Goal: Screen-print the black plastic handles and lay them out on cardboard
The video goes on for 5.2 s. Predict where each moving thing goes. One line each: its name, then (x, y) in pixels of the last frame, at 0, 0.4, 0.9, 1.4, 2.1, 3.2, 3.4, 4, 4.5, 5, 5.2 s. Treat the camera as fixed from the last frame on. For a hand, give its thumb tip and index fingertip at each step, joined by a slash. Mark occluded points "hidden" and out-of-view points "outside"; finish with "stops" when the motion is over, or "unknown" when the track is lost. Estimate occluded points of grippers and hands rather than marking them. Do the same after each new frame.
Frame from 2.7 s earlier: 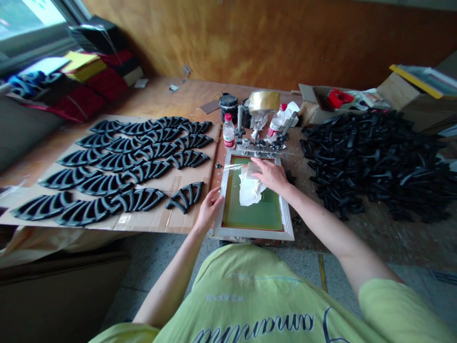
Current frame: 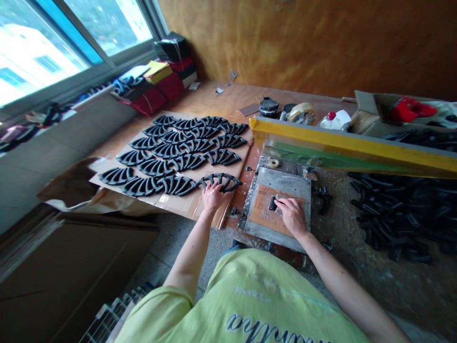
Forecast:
screen-printing frame with green mesh and yellow edge: (336, 152) (336, 152) (336, 152) (291, 206) (280, 204) (335, 149) (340, 152) (340, 152) (340, 152) (292, 210) (281, 206)
small ink-covered squeegee: hidden hidden hidden (294, 169) (281, 217) hidden hidden hidden hidden (292, 173) (292, 173)
nested bunch of black plastic handles: (222, 182) (215, 172) stops
black plastic handle: (203, 183) (196, 174) hidden hidden hidden hidden hidden hidden hidden hidden hidden
black plastic handle: (275, 204) (275, 203) (283, 206) hidden hidden (283, 207) (282, 203) (221, 196) (222, 200) stops
black plastic handle: (324, 201) (324, 201) (324, 201) (324, 201) (324, 201) (324, 201) (324, 201) (329, 202) (280, 206) hidden hidden
left hand: (228, 193)/(223, 185) (219, 182)/(214, 176) (235, 155)/(235, 152) (250, 184)/(253, 187) (250, 202)/(248, 192) (248, 141)/(260, 144) (275, 189)/(277, 195) (224, 202)/(218, 203) (239, 144)/(249, 148) (247, 192)/(252, 192) (251, 207)/(248, 195)
right hand: (281, 207)/(273, 202) (281, 208)/(272, 201) (269, 227)/(264, 219) (331, 192)/(331, 185) (282, 215)/(280, 218) (298, 201)/(302, 203) (286, 207)/(288, 209) (328, 203)/(328, 199) (290, 212)/(280, 204) unknown

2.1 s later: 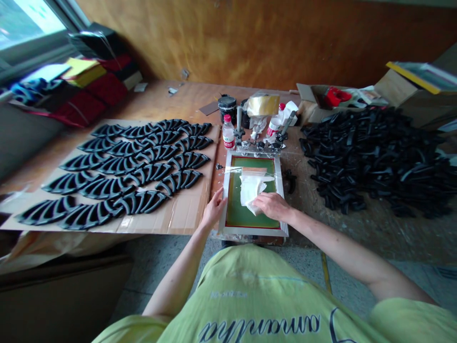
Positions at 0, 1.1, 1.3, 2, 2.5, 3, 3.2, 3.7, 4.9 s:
screen-printing frame with green mesh and yellow edge: (253, 192) (277, 131) (281, 134) (281, 134) (281, 134) (259, 194) (254, 194) (253, 193) (275, 137)
small ink-covered squeegee: (255, 204) hidden hidden hidden hidden (256, 161) (256, 161) (255, 204) hidden
black plastic handle: hidden (257, 195) (255, 192) (196, 200) stops
black plastic handle: (291, 181) (291, 181) (291, 181) (294, 181) (254, 195) hidden hidden hidden (254, 195)
left hand: (226, 199)/(223, 190) (206, 137)/(220, 139) (244, 179)/(248, 185) (200, 206)/(195, 208) (198, 143)/(211, 145) (218, 188)/(224, 188) (227, 203)/(223, 192) (227, 203)/(223, 194) (214, 148)/(223, 150)
right hand: (257, 203)/(256, 205) (268, 187)/(273, 187) (260, 194)/(262, 196) (293, 182)/(293, 179) (264, 198)/(254, 193) unknown

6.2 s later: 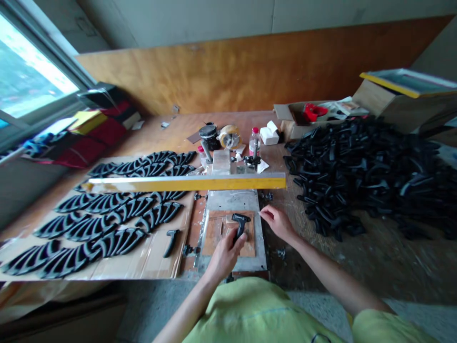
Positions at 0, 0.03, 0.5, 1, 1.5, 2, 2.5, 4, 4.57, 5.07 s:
white tissue: (263, 166) (263, 166) (262, 164) (266, 164) (273, 218) (241, 246) (253, 229) (227, 231) (229, 230) (244, 223)
black plastic handle: (240, 225) (240, 225) (234, 242) (236, 232) (238, 221) (218, 234) (231, 242) (235, 241) stops
left hand: (245, 235)/(246, 237) (245, 235)/(245, 236) (245, 239)/(239, 242) (250, 234)/(242, 235) (255, 227)/(249, 218) (241, 242)/(229, 244) (236, 251)/(230, 247) (238, 245)/(233, 244) (238, 247)/(232, 248) (242, 251)/(233, 253)
right hand: (260, 212)/(260, 216) (262, 206)/(262, 209) (267, 167)/(266, 164) (269, 163)/(270, 164) (276, 213)/(275, 207) (248, 236)/(247, 221) (256, 223)/(256, 224) (233, 230)/(230, 232) (234, 230)/(228, 231) (243, 223)/(240, 217)

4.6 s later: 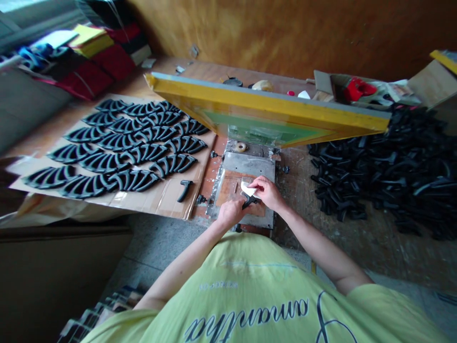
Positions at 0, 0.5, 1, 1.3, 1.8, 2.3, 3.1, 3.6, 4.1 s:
white tissue: (248, 189) (266, 185) (268, 186) (261, 190) (267, 187) (283, 182) (287, 136) stops
black plastic handle: (250, 201) (255, 200) (260, 202) (263, 206) (267, 206) (267, 207) (273, 198) (291, 187) (289, 188)
left hand: (251, 207)/(243, 207) (259, 208)/(247, 210) (263, 209)/(249, 211) (264, 212)/(252, 212) (268, 212)/(254, 213) (269, 213)/(257, 214) (276, 205)/(270, 200) (292, 196)/(291, 189) (289, 205)/(288, 196)
right hand: (251, 190)/(246, 190) (264, 185)/(262, 179) (265, 185)/(264, 180) (264, 189)/(260, 187) (269, 189)/(268, 187) (281, 181)/(282, 178) (321, 167)/(319, 161) (372, 206)/(369, 206) (338, 205)/(339, 204)

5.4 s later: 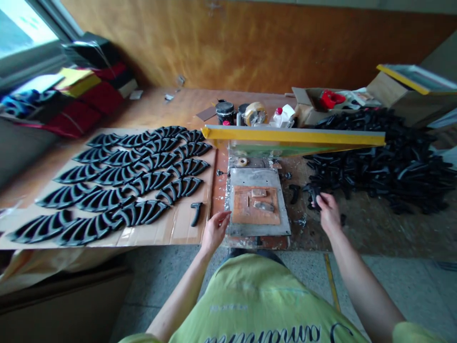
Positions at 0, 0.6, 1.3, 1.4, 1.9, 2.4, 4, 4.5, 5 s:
screen-printing frame with green mesh and yellow edge: (282, 142) (282, 142) (264, 197) (259, 199) (256, 197) (256, 198) (283, 137) (283, 137) (264, 198)
small ink-covered squeegee: hidden hidden (263, 174) (263, 174) (256, 203) (258, 210) hidden hidden (258, 166)
black plastic handle: (315, 195) (256, 201) hidden hidden hidden hidden hidden (193, 221) (193, 221)
black plastic handle: hidden hidden hidden hidden hidden hidden (313, 189) (252, 201) hidden
left hand: (229, 216)/(232, 213) (226, 200)/(228, 198) (222, 196)/(227, 195) (228, 207)/(227, 200) stops
right hand: (318, 197)/(319, 195) (257, 200)/(259, 198) (291, 179)/(288, 171) (284, 177)/(284, 165) (262, 202)/(257, 203) (261, 209)/(254, 209) (315, 191)/(313, 187) (248, 209)/(249, 195) unknown

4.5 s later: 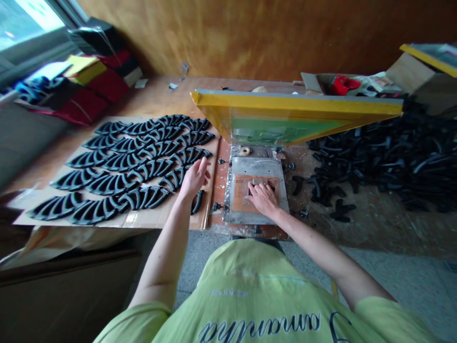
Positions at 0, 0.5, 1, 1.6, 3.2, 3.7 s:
screen-printing frame with green mesh and yellow edge: (282, 119) (263, 184) (257, 187) (256, 187) (285, 118) (285, 118)
small ink-covered squeegee: hidden (258, 152) (255, 183) (257, 195) hidden hidden
black plastic handle: hidden hidden hidden hidden (315, 185) (255, 190)
left hand: (204, 162)/(208, 164) (212, 177)/(225, 179) (229, 199)/(224, 190) (229, 198)/(225, 189) unknown

